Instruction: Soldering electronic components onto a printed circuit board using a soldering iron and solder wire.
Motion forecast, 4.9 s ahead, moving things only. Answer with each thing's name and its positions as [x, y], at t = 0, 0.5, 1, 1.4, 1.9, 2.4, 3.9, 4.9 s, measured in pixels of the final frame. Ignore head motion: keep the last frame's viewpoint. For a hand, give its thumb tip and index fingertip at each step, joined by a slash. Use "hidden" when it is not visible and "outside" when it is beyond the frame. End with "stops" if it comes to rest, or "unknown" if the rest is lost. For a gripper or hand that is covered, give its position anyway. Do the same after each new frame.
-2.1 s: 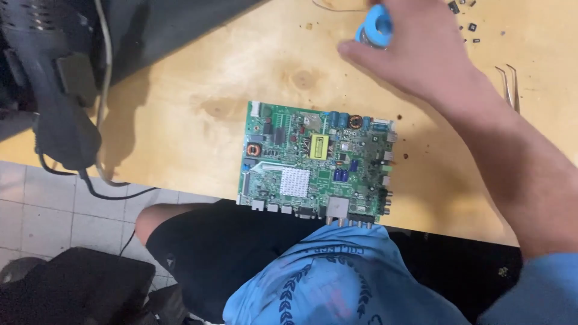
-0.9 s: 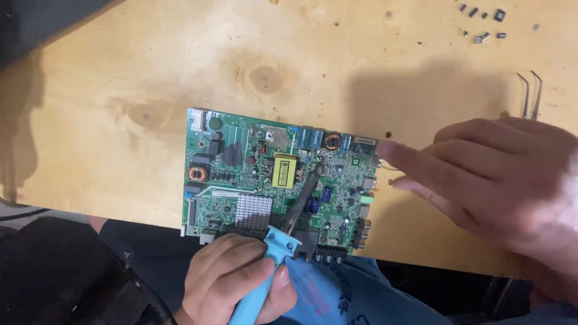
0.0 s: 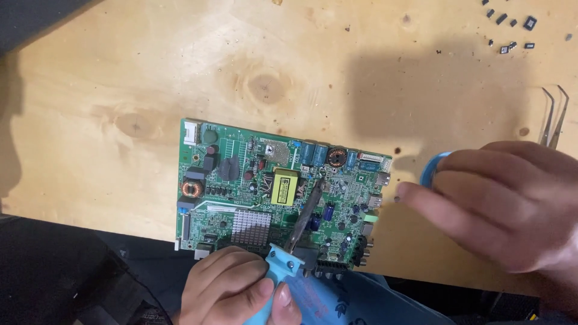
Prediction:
blue soldering iron: [280, 269] [272, 275] [272, 277] [272, 271] [271, 274] [270, 276] [281, 261] [290, 258]
blue spool of solder wire: [443, 173] [465, 134] [472, 126] [479, 118] [484, 117] [489, 116] [486, 123] [477, 120]
left hand: [282, 297]/[268, 273] [276, 301]/[258, 276] [277, 291]/[262, 274] [280, 288]/[263, 275] [276, 291]/[260, 275] [276, 295]/[261, 288] [290, 275]/[277, 272] [301, 282]/[287, 265]
right hand: [434, 201]/[407, 185] [463, 110]/[453, 105] [389, 112]/[384, 131] [380, 162]/[383, 160] [401, 125]/[381, 127] [388, 137]/[390, 145] [375, 167]/[371, 178] [373, 172]/[366, 175]

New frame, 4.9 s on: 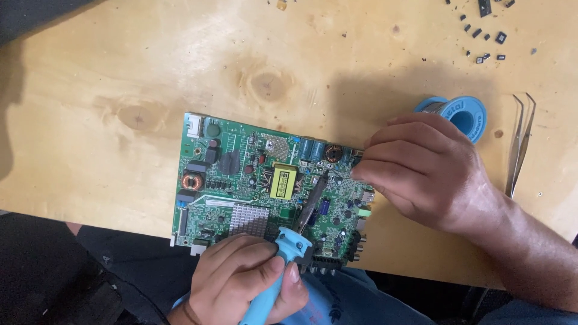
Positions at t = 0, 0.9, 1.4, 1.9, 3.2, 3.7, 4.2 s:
blue soldering iron: [287, 250] [287, 249] [286, 248] [289, 252] [291, 255] [292, 253] [282, 239]
blue spool of solder wire: [453, 120] [454, 119] [454, 119] [454, 118] [454, 118] [455, 117] [484, 113]
left hand: [297, 274]/[285, 256] [293, 272]/[283, 253] [293, 264]/[276, 267] [295, 276]/[285, 255] [294, 279]/[290, 256] [297, 276]/[288, 260] [287, 248]/[272, 240]
right hand: [365, 167]/[359, 171] [369, 167]/[358, 171] [362, 165]/[356, 171] [367, 165]/[360, 169] [365, 164]/[360, 169] [368, 164]/[362, 169] [394, 143]/[398, 149]

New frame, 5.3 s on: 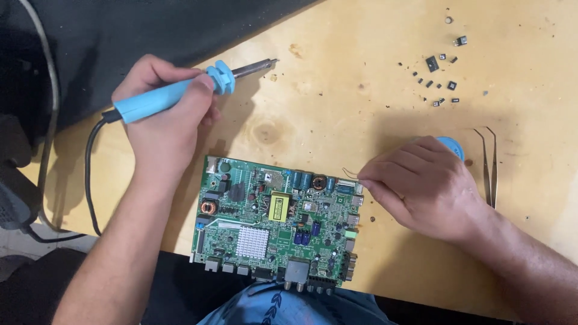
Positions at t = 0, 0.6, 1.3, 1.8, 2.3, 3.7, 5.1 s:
blue soldering iron: [201, 86] [202, 95] [199, 89] [199, 97] [198, 96] [191, 94] [231, 259]
blue spool of solder wire: [444, 151] [441, 150] [428, 158] [420, 164] [420, 164] [420, 164] hidden
left hand: [208, 74]/[195, 91] [210, 86]/[198, 92] [203, 85]/[195, 87] [203, 90]/[195, 94] [203, 89]/[195, 94] [192, 87]/[182, 93] [237, 273]/[226, 256]
right hand: [366, 176]/[368, 181] [365, 174]/[367, 177] [349, 135]/[355, 125] [290, 71]/[293, 71] [296, 65]/[292, 71] [294, 59]/[297, 66] [345, 185]/[354, 165]

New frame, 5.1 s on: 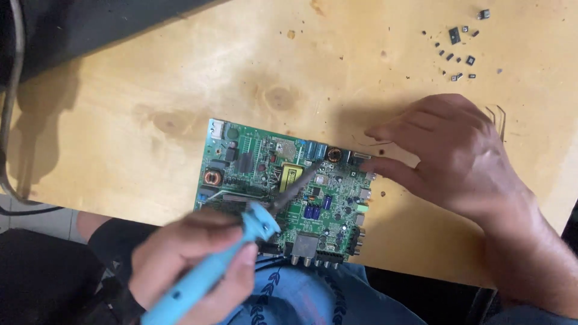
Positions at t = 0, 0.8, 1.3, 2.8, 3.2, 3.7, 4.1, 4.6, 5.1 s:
blue soldering iron: [250, 231] [285, 234] [288, 233] [287, 236] [288, 235] [291, 238] stops
left hand: [255, 246]/[248, 227] [290, 251]/[279, 238] [292, 248]/[281, 239] [291, 252]/[280, 240] [293, 250]/[281, 242] [298, 254]/[286, 244] [295, 254]/[286, 244] [295, 252]/[285, 246] [298, 257]/[287, 243]
right hand: [364, 156]/[374, 135] [350, 169]/[351, 166] [345, 169]/[344, 168] stops

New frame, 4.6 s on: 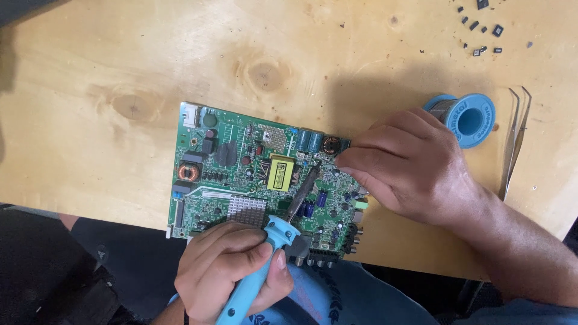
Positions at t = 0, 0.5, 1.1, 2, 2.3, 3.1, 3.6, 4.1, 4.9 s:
blue soldering iron: [277, 239] [281, 240] [277, 240] [280, 239] [281, 239] [277, 238] [278, 243] [204, 179] [164, 36]
blue spool of solder wire: [461, 119] [461, 119] [461, 120] [460, 119] [460, 119] [460, 119] [460, 119] [461, 118] [448, 130]
left hand: [283, 254]/[271, 248] [287, 259]/[274, 246] [284, 254]/[273, 248] [284, 257]/[272, 245] [285, 257]/[273, 244] [283, 254]/[273, 241] [284, 259]/[271, 252] [213, 191]/[190, 182] [157, 20]/[143, 40]
right hand: [342, 160]/[345, 161] [342, 162]/[346, 160] [343, 162]/[346, 160] [342, 162]/[345, 158] [343, 162]/[344, 158] [344, 163]/[345, 158] [343, 162]/[345, 157] [349, 157]/[349, 154] [297, 11]/[304, 2]

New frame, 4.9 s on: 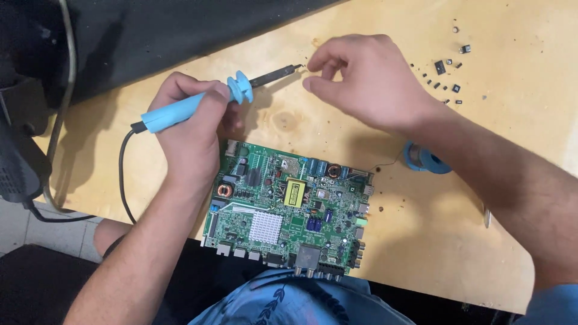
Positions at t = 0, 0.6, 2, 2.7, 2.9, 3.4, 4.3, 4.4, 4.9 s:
blue soldering iron: [224, 95] [224, 94] [209, 260] [236, 296] [243, 290] [261, 282] [244, 252] [245, 253] [269, 274]
blue spool of solder wire: [426, 158] [426, 158] [434, 147] [428, 147] [426, 146] [421, 150] stops
left hand: [221, 86]/[212, 97] [222, 86]/[213, 97] [200, 279]/[178, 271] [246, 324]/[234, 300] [258, 314]/[227, 293] [273, 295]/[261, 289] [257, 272]/[230, 261] [256, 271]/[230, 259] [277, 289]/[261, 280]
right hand: [309, 78]/[314, 73] [316, 67]/[315, 78] [360, 179]/[362, 177] [383, 187]/[382, 182] [382, 183]/[383, 180] [365, 207]/[370, 186] [338, 254]/[313, 187] [336, 258]/[311, 186] [370, 184]/[377, 159]

